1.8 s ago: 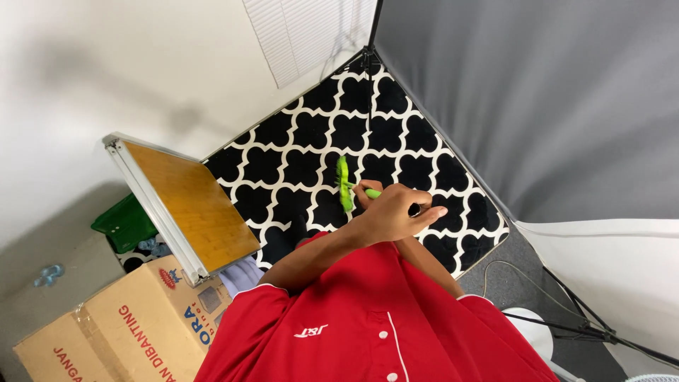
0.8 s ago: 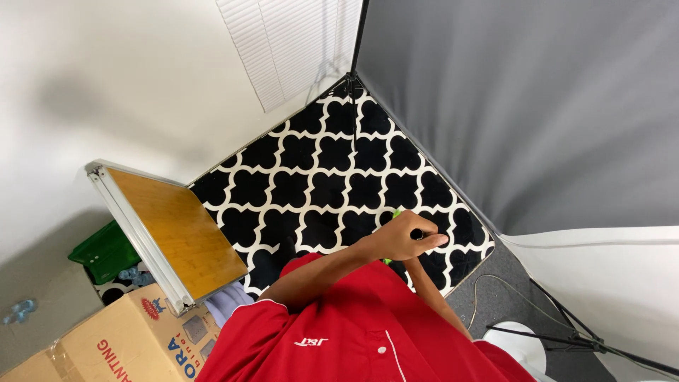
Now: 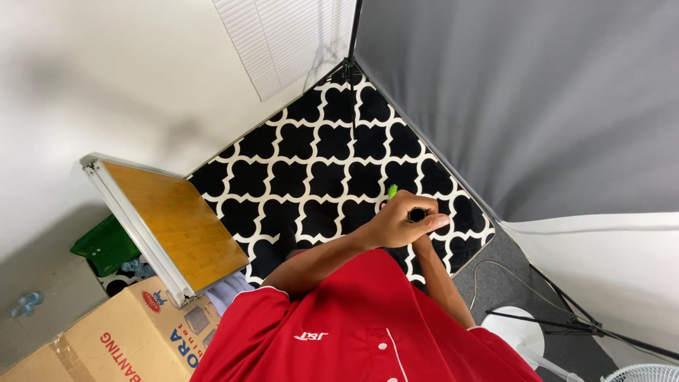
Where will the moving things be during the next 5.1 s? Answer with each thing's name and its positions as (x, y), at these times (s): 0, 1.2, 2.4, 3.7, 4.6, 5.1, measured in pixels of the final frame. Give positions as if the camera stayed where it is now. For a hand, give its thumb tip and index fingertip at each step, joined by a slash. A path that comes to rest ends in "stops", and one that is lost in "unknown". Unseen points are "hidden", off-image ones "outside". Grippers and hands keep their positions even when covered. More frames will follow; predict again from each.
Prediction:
green broom: (393, 195) (354, 191) (331, 198) (333, 213) (342, 180) (392, 235)
left hand: (446, 224)/(432, 231) (432, 249)/(414, 248) (419, 239)/(404, 239) (408, 232)/(397, 236) (391, 188)/(377, 202) (409, 205)/(397, 215)
right hand: (395, 215)/(393, 208) (358, 210)/(359, 196) (356, 214)/(347, 203) (363, 206)/(351, 211) (370, 180)/(352, 186) (380, 212)/(385, 212)

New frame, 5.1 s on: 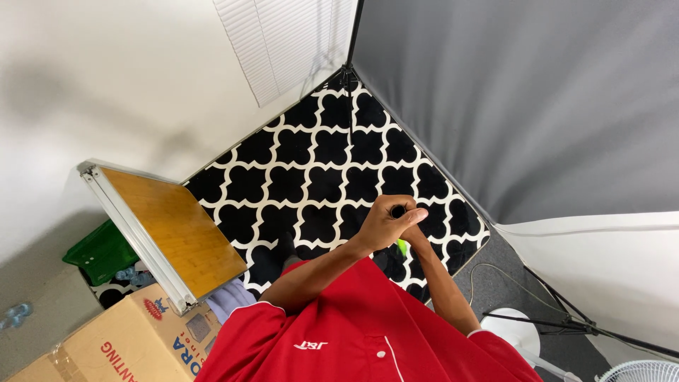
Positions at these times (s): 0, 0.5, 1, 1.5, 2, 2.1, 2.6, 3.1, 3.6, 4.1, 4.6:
green broom: (402, 244) (357, 192) (353, 195) (377, 200) (351, 196) (363, 196) (387, 191) (359, 199) (420, 240) (359, 189) (346, 183)
left hand: (425, 215)/(411, 225) (408, 215)/(393, 228) (402, 232)/(391, 239) (417, 225)/(406, 236) (434, 240)/(418, 243) (435, 243)/(419, 245) (435, 222)/(421, 231) (444, 241)/(428, 244) (442, 211)/(431, 222) (449, 212)/(436, 217) (438, 211)/(424, 211)
right hand: (387, 220)/(392, 220) (379, 199)/(362, 200) (358, 216)/(361, 212) (382, 214)/(376, 217) (354, 211)/(358, 206) (364, 215)/(367, 200) (385, 213)/(383, 212) (362, 214)/(364, 202) (398, 219)/(402, 217) (391, 194)/(381, 195) (357, 201)/(352, 189)

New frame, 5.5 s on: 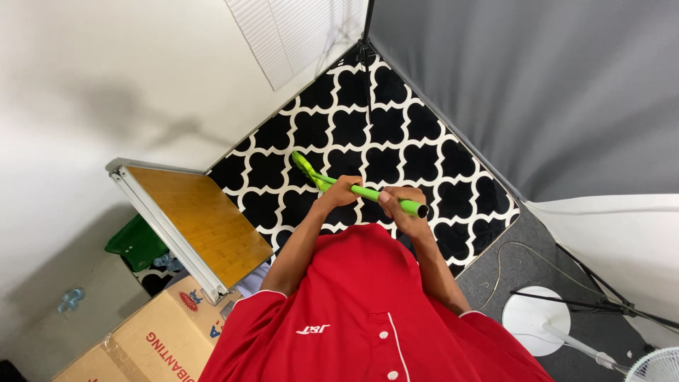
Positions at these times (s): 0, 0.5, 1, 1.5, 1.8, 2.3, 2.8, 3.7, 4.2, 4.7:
green broom: (332, 181) (299, 204) (364, 202) (392, 197) (345, 208) (328, 211) (371, 210) (325, 203) (276, 202) (374, 194)
left hand: (364, 190)/(360, 189) (338, 205)/(329, 203) (399, 207)/(395, 201) (414, 213)/(417, 210) (378, 218)/(371, 212) (355, 208)/(351, 205) (407, 204)/(402, 205) (375, 211)/(366, 212) (317, 205)/(310, 205) (405, 203)/(399, 203)
right hand: (385, 192)/(396, 213) (385, 185)/(380, 206) (433, 189)/(434, 208) (424, 209)/(423, 218) (429, 226)/(442, 218) (384, 219)/(402, 207) (436, 196)/(456, 186) (420, 189)/(426, 205) (369, 231)/(355, 215) (430, 198)/(439, 190)

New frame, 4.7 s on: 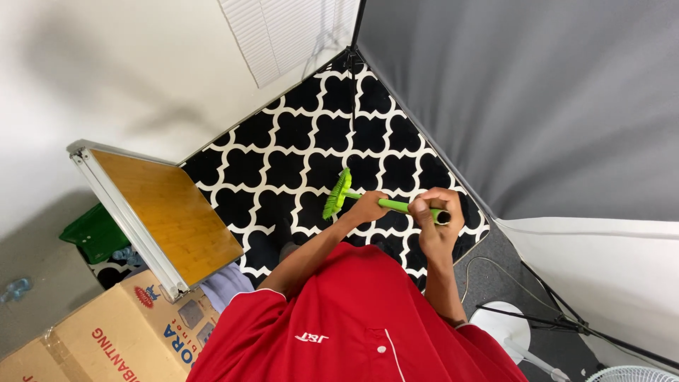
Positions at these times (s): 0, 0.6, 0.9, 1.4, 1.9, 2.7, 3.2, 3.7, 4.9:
green broom: (360, 196) (317, 194) (320, 200) (375, 197) (313, 202) (374, 213) (334, 206) (339, 220) (351, 230)
left hand: (390, 208)/(385, 208) (353, 207)/(348, 205) (353, 208)/(351, 202) (405, 209)/(403, 203) (346, 207)/(342, 206) (401, 224)/(395, 223) (369, 212)/(362, 208) (373, 219)/(368, 216) (381, 218)/(376, 216)
right hand: (414, 203)/(424, 196) (410, 210)/(412, 203) (400, 209)/(403, 198) (435, 208)/(435, 213) (414, 207)/(409, 212) (409, 227)/(411, 233) (422, 217)/(421, 227) (422, 214)/(422, 223) (478, 186)/(467, 201)

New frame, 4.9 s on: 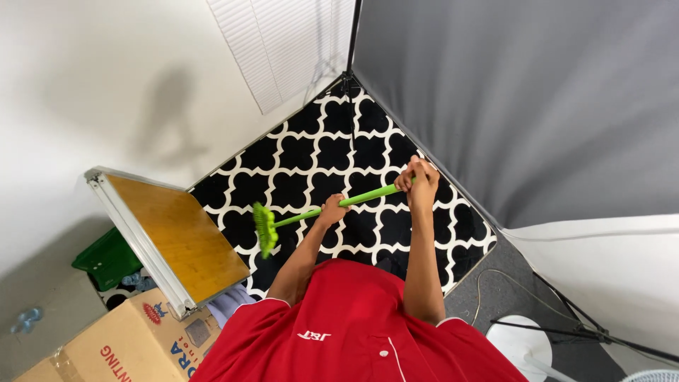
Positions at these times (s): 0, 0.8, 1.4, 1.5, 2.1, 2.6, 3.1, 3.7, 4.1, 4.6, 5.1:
green broom: (317, 212) (398, 205) (333, 195) (340, 196) (388, 210) (314, 211) (332, 194) (334, 190) (289, 184) (334, 194) (337, 192)
left hand: (353, 206)/(349, 205) (432, 212)/(437, 211) (368, 191)/(357, 185) (377, 192)/(366, 187) (421, 214)/(411, 212) (363, 203)/(354, 200) (368, 194)/(361, 189) (366, 193)/(361, 188) (325, 186)/(317, 184) (363, 201)/(360, 200) (369, 209)/(363, 207)
right hand: (423, 155)/(414, 170) (536, 171)/(523, 195) (439, 139)/(419, 159) (438, 139)/(424, 162) (436, 181)/(436, 192) (420, 152)/(421, 176) (405, 148)/(408, 174) (366, 165)/(374, 186) (369, 153)/(375, 179) (379, 169)/(382, 192) (374, 184)/(377, 203)

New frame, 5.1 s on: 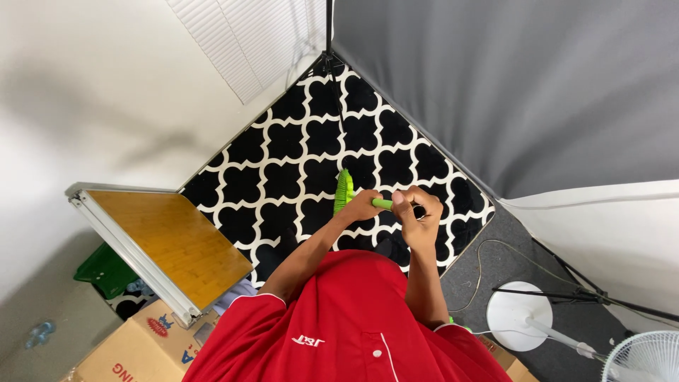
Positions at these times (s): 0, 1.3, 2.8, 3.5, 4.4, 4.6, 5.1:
green broom: (353, 196) (321, 212) (380, 237) (391, 217) (263, 200) (284, 210) (378, 211)
left hand: (385, 207)/(379, 206) (352, 223)/(346, 222) (401, 245)/(388, 247) (410, 222)/(407, 223) (303, 199)/(295, 197) (317, 210)/(312, 205) (397, 225)/(396, 216)
right hand: (396, 192)/(400, 211) (343, 223)/(358, 239) (477, 295)/(454, 275) (437, 241)/(441, 228) (315, 212)/(326, 201) (316, 224)/(323, 214) (388, 232)/(395, 223)

